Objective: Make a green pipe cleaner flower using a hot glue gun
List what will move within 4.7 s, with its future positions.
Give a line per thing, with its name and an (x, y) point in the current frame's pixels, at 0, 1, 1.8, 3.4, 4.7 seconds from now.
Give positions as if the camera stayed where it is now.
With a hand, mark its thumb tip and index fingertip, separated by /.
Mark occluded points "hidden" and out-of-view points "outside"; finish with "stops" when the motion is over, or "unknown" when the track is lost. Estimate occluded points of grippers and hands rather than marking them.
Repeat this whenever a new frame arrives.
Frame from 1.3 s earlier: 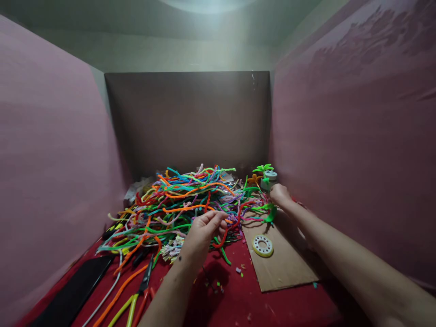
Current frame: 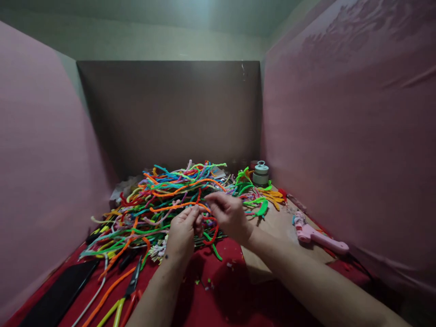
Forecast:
left hand: (203, 206)/(204, 212) (210, 210)/(209, 217) (210, 209)/(208, 216) (209, 211)/(207, 216) (220, 207)/(221, 217)
right hand: (212, 203)/(206, 202) (180, 291)/(193, 286) (181, 284)/(196, 280) (184, 282)/(196, 279) (269, 198)/(270, 195)

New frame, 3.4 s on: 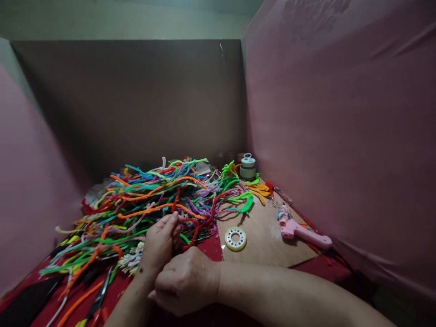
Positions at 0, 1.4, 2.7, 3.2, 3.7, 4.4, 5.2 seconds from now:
pink hot glue gun: (300, 232) (300, 232) (300, 232) (300, 232) (300, 232) (300, 232) (290, 226)
orange pipe cleaner petal: hidden (252, 187) (205, 204) (206, 212) stops
left hand: (183, 214)/(182, 219) (196, 209)/(199, 218) (209, 216)/(210, 229) (213, 219)/(210, 235) (206, 216)/(209, 227) (211, 219)/(209, 229) (212, 218)/(211, 227)
right hand: (149, 299)/(167, 292) (255, 193)/(256, 189) (203, 211)/(200, 210) (204, 206)/(205, 213) (211, 199)/(208, 210) (207, 215)/(204, 213) (306, 235)/(293, 218)

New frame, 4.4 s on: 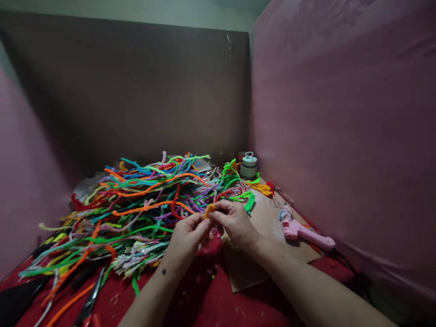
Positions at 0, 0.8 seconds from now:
pink hot glue gun: (304, 233) (294, 229)
right hand: (211, 215)/(207, 213) (310, 237)/(296, 219)

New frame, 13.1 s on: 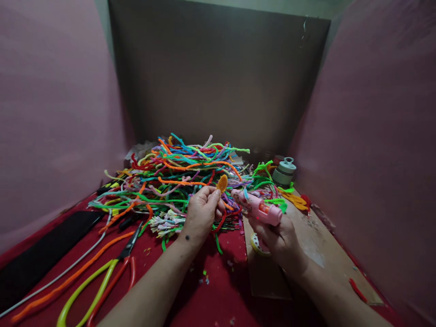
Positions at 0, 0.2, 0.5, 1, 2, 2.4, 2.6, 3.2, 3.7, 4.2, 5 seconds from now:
pink hot glue gun: (261, 208) (262, 208) (261, 208) (258, 210) (257, 211) (256, 212) (275, 208) (331, 251) (339, 258) stops

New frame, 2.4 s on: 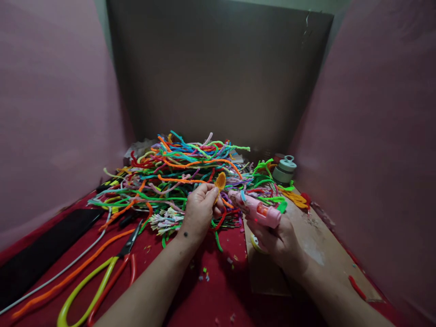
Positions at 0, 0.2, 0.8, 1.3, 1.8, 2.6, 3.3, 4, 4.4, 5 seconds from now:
pink hot glue gun: (258, 209) (278, 204) (332, 249) (341, 256) stops
orange pipe cleaner petal: (220, 182) (219, 182) (221, 182) (223, 182) (223, 182) (224, 183) (223, 183) (230, 184) (230, 186) (239, 191)
orange pipe cleaner petal: hidden hidden hidden hidden hidden (293, 193) (296, 189) (277, 178) (248, 189) (251, 193)
left hand: (221, 188)/(221, 194) (220, 188)/(219, 194) (223, 188)/(221, 193) (223, 189)/(222, 194) (222, 188)/(222, 194) (225, 190)/(223, 194) (223, 189)/(223, 193) (232, 191)/(229, 194) (233, 193)/(229, 196) (238, 199)/(235, 201)
right hand: (250, 222)/(242, 207) (259, 215)/(252, 195) (318, 248)/(319, 236) (304, 204)/(302, 205) unknown

